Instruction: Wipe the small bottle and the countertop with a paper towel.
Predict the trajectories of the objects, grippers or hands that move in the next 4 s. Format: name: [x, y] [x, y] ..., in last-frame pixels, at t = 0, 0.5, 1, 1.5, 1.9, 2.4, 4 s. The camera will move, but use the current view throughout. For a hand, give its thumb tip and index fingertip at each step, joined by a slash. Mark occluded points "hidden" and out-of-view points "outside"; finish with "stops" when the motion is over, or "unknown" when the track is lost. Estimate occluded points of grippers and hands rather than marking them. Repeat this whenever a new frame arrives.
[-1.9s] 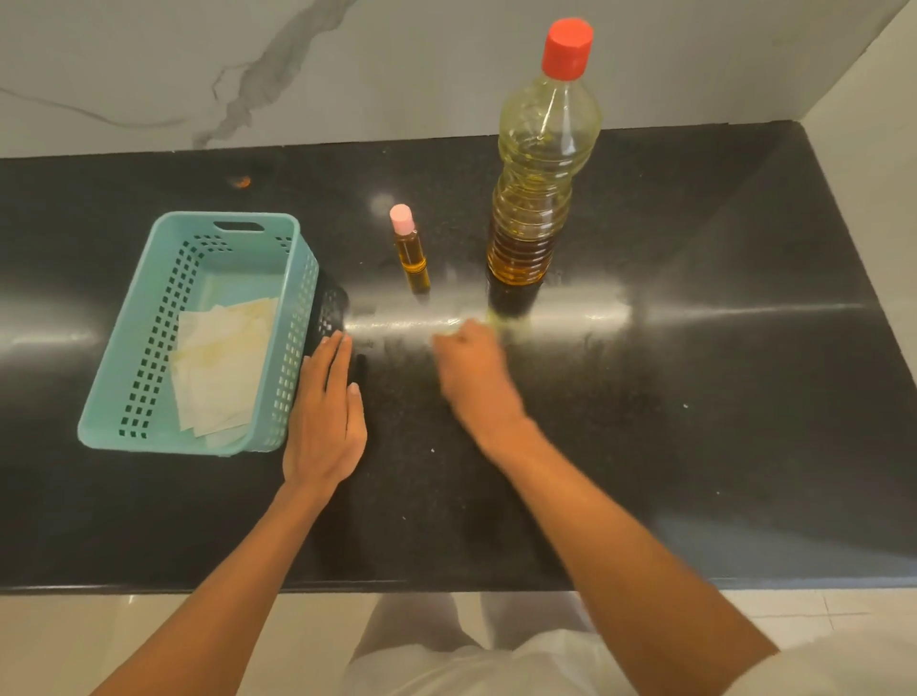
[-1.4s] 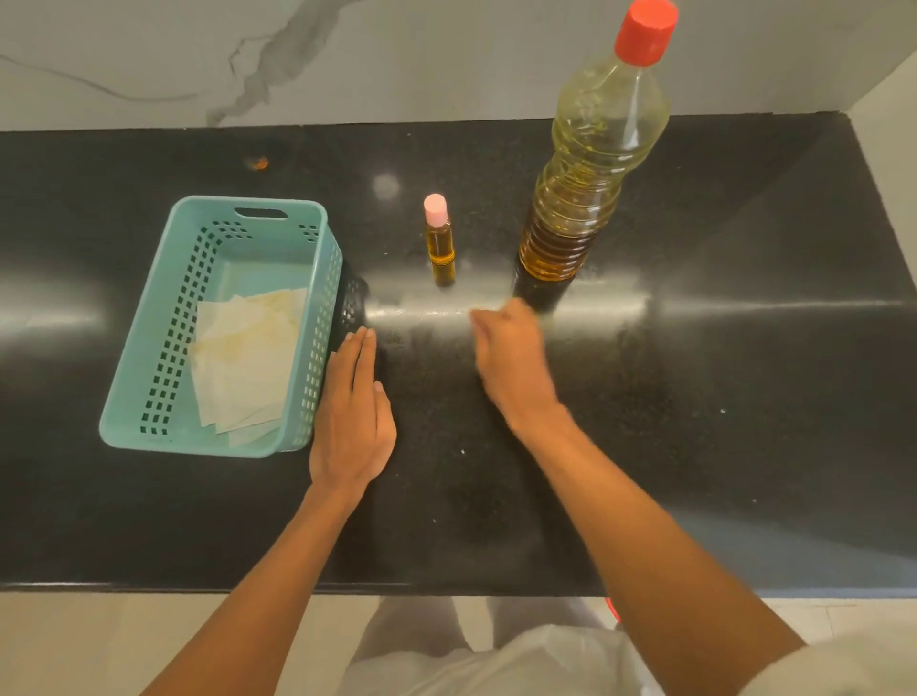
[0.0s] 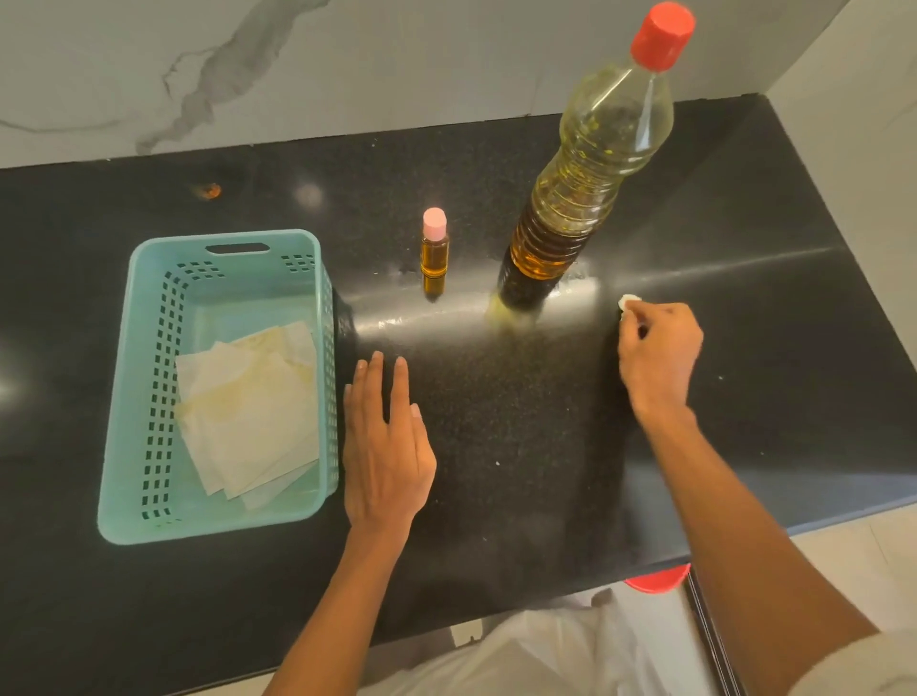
crumpled white paper towel: [629, 303] [412, 379] [661, 321] [640, 311] [541, 376] [676, 355] [549, 400]
left hand: [402, 407]/[389, 366] [390, 419]/[373, 362] [399, 417]/[387, 366] [393, 415]/[381, 366] [418, 415]/[401, 367] [413, 411]/[397, 368] [410, 413]/[393, 372]
right hand: [636, 315]/[627, 323] [427, 403]/[421, 396] [660, 336]/[648, 343] [645, 323]/[637, 332] [539, 393]/[531, 394] [681, 369]/[672, 371] [558, 415]/[543, 415]

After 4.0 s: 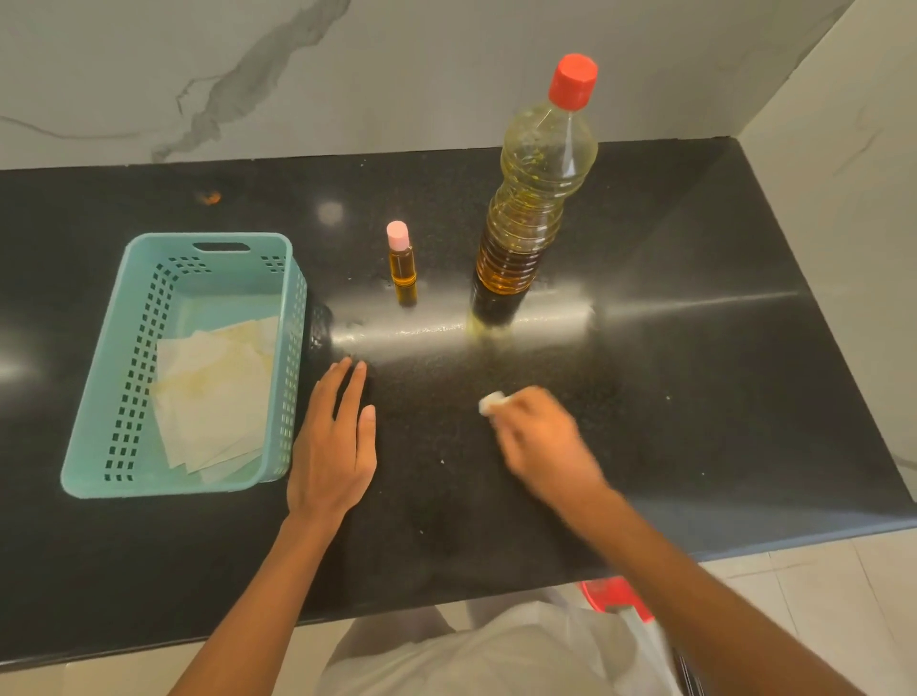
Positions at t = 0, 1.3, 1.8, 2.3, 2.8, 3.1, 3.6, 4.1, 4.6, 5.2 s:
crumpled white paper towel: [491, 403] [546, 265] [556, 270] [394, 313] [353, 316] [384, 323] [413, 299] [369, 336] [593, 313] [547, 341]
left hand: [363, 406]/[353, 368] [371, 408]/[354, 368] [371, 407]/[355, 366] [355, 409]/[332, 361] [357, 413]/[329, 358] [356, 410]/[331, 358] [352, 411]/[330, 356] [347, 416]/[333, 360] [361, 408]/[355, 367] [363, 406]/[353, 364]
right hand: [497, 417]/[487, 418] [544, 279]/[541, 280] [556, 278]/[553, 281] [397, 336]/[401, 358] [357, 328]/[362, 342] [383, 323]/[384, 331] [417, 307]/[418, 317] [384, 351]/[390, 371] [598, 327]/[594, 327] [553, 355]/[546, 345]

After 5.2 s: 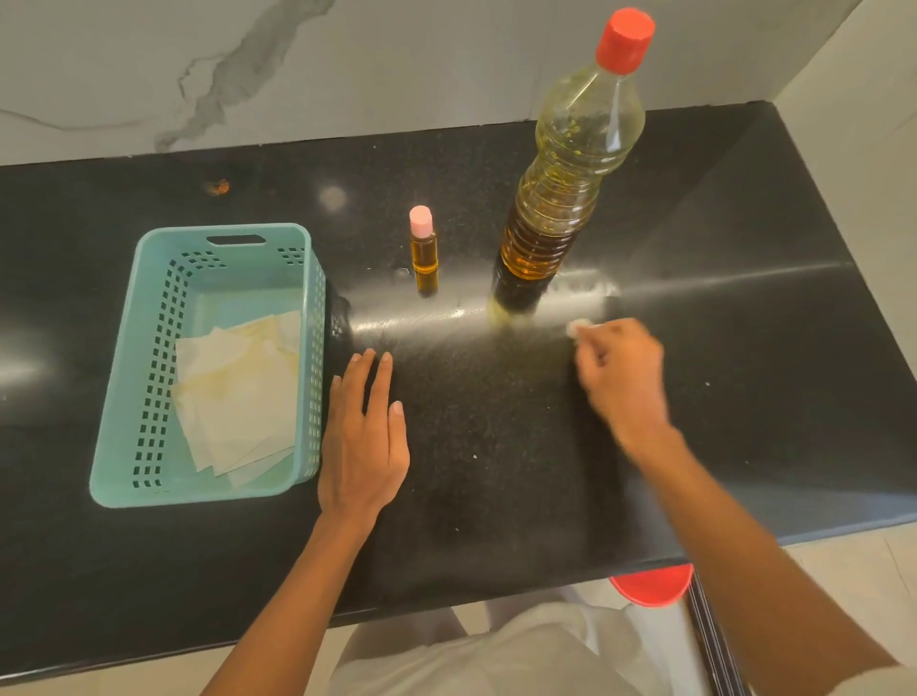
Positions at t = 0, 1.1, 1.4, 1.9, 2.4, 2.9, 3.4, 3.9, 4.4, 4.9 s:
crumpled white paper towel: [579, 329] [497, 370] [590, 277] [660, 289] [636, 299] [671, 315] [535, 345] [454, 310] [445, 359] [437, 405]
left hand: [390, 403]/[377, 359] [403, 404]/[386, 360] [404, 405]/[383, 359] [414, 409]/[388, 358] [422, 414]/[391, 358] [403, 405]/[379, 360] [389, 401]/[370, 358] [388, 401]/[365, 358] [382, 404]/[347, 353] [379, 412]/[357, 354]
right hand: [586, 344]/[577, 333] [530, 381]/[523, 375] [598, 289]/[596, 310] [650, 311]/[647, 331] [641, 312]/[638, 332] [655, 333]/[646, 334] [541, 353]/[532, 348] [445, 335]/[439, 333] [364, 355]/[369, 361] [460, 430]/[449, 419]

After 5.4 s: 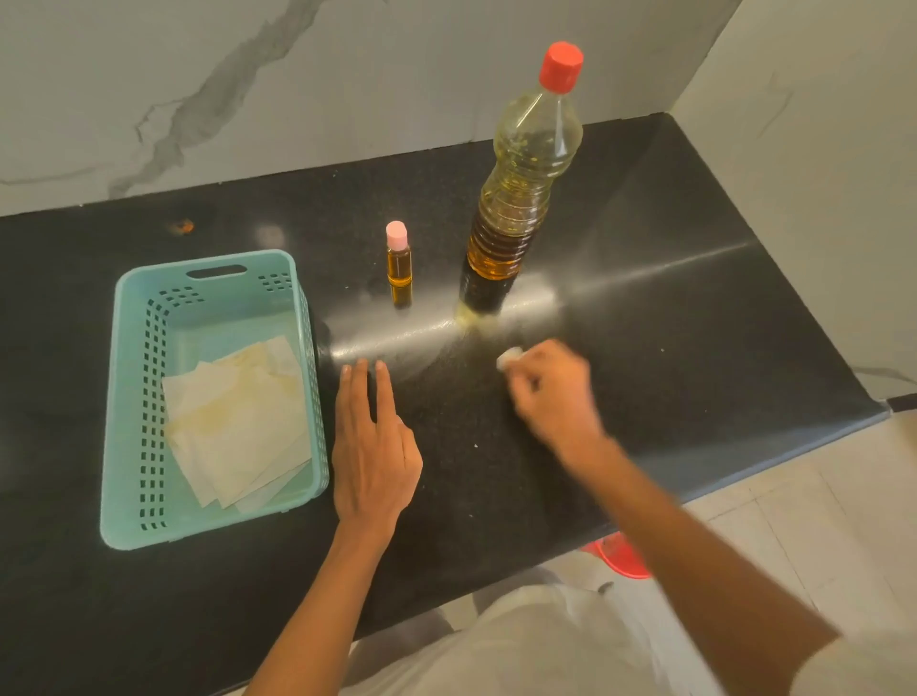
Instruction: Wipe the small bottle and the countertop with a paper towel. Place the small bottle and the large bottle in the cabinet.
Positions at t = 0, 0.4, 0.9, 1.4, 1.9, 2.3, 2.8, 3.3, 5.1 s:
crumpled white paper towel: [510, 359] [591, 318] [441, 400] [577, 428] [729, 522] [800, 595] [756, 579] [735, 601] hidden
left hand: [386, 419]/[369, 370] [406, 410]/[389, 375] [407, 413]/[399, 372] [577, 440]/[574, 409] [737, 530]/[732, 514] [799, 595]/[797, 583] [716, 558]/[716, 535] [720, 554]/[725, 539] unknown
right hand: [518, 374]/[508, 371] [593, 330]/[586, 330] [449, 395]/[440, 383] [576, 437]/[559, 415] [716, 527]/[702, 510] [808, 595]/[790, 587] [750, 583]/[747, 571] [739, 608]/[731, 597] unknown

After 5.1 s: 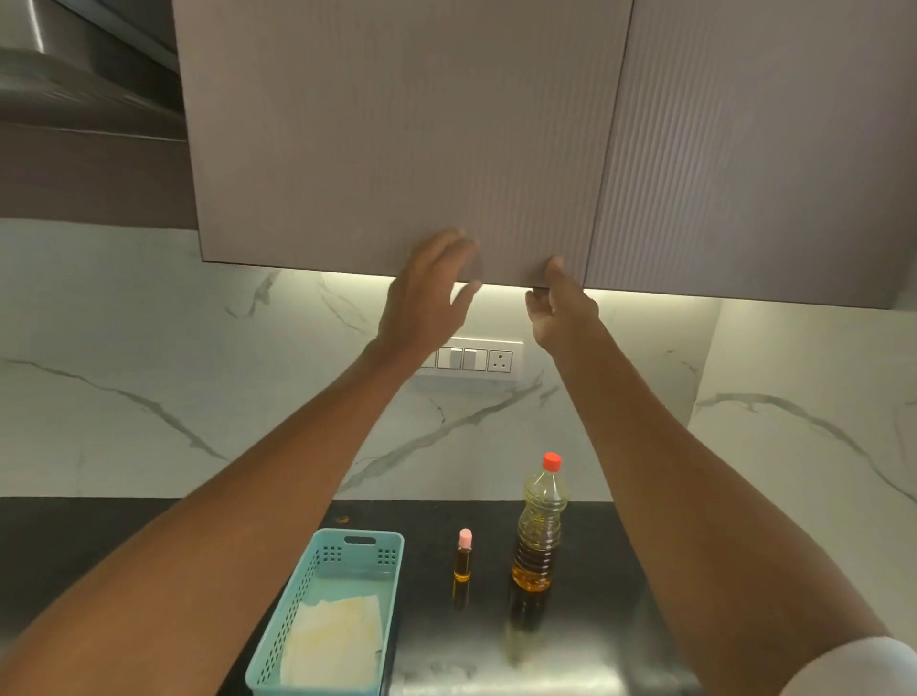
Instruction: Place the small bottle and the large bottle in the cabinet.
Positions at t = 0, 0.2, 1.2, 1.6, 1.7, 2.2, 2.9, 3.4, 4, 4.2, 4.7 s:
small oil bottle with pink cap: [463, 555] [463, 555] [463, 555] [463, 555] [463, 555] [463, 555] [464, 549] [469, 561] [405, 511] [364, 411] [357, 127]
large oil bottle with red cap: [540, 528] [540, 528] [540, 528] [540, 528] [540, 528] [540, 528] [541, 510] [541, 517] [512, 545] [484, 468] [454, 92]
ribbed taupe cabinet door: [401, 129] [407, 121] hidden hidden hidden hidden hidden hidden [95, 108] stops
left hand: [472, 284]/[466, 245] [480, 307]/[465, 256] unknown
right hand: [550, 257]/[546, 274] [567, 271]/[555, 286] [41, 492]/[126, 456] [252, 428]/[281, 425] [291, 438]/[314, 440] [513, 525]/[525, 526] [527, 508]/[556, 496] [526, 514]/[549, 501] [493, 531]/[524, 511] [470, 452]/[498, 433] [438, 34]/[459, 61]

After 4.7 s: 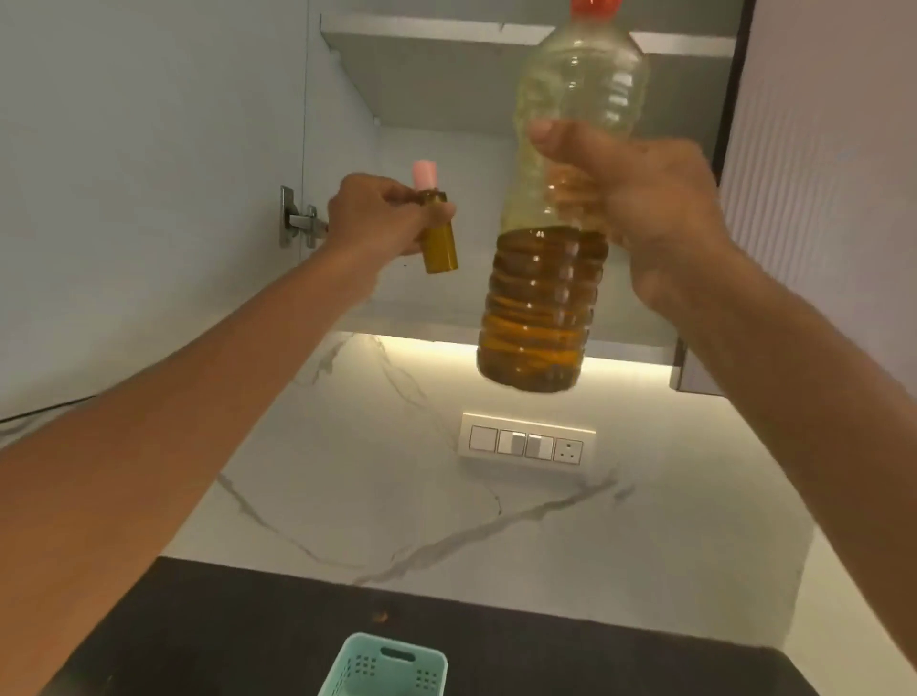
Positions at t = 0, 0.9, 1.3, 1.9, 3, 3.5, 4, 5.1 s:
small oil bottle with pink cap: [434, 220] [396, 259] [399, 282] [394, 282] hidden hidden hidden hidden
large oil bottle with red cap: [562, 201] [453, 217] [436, 232] [420, 228] [420, 228] [420, 228] hidden hidden
ribbed taupe cabinet door: [143, 179] [143, 179] [143, 179] [143, 179] outside outside [452, 114] [464, 208]
left hand: [454, 201]/[428, 200] [415, 256]/[392, 242] [410, 278]/[393, 263] [409, 280]/[375, 258] unknown
right hand: [536, 132]/[555, 157] [444, 184]/[484, 195] [429, 204]/[469, 212] [431, 229]/[462, 216] unknown

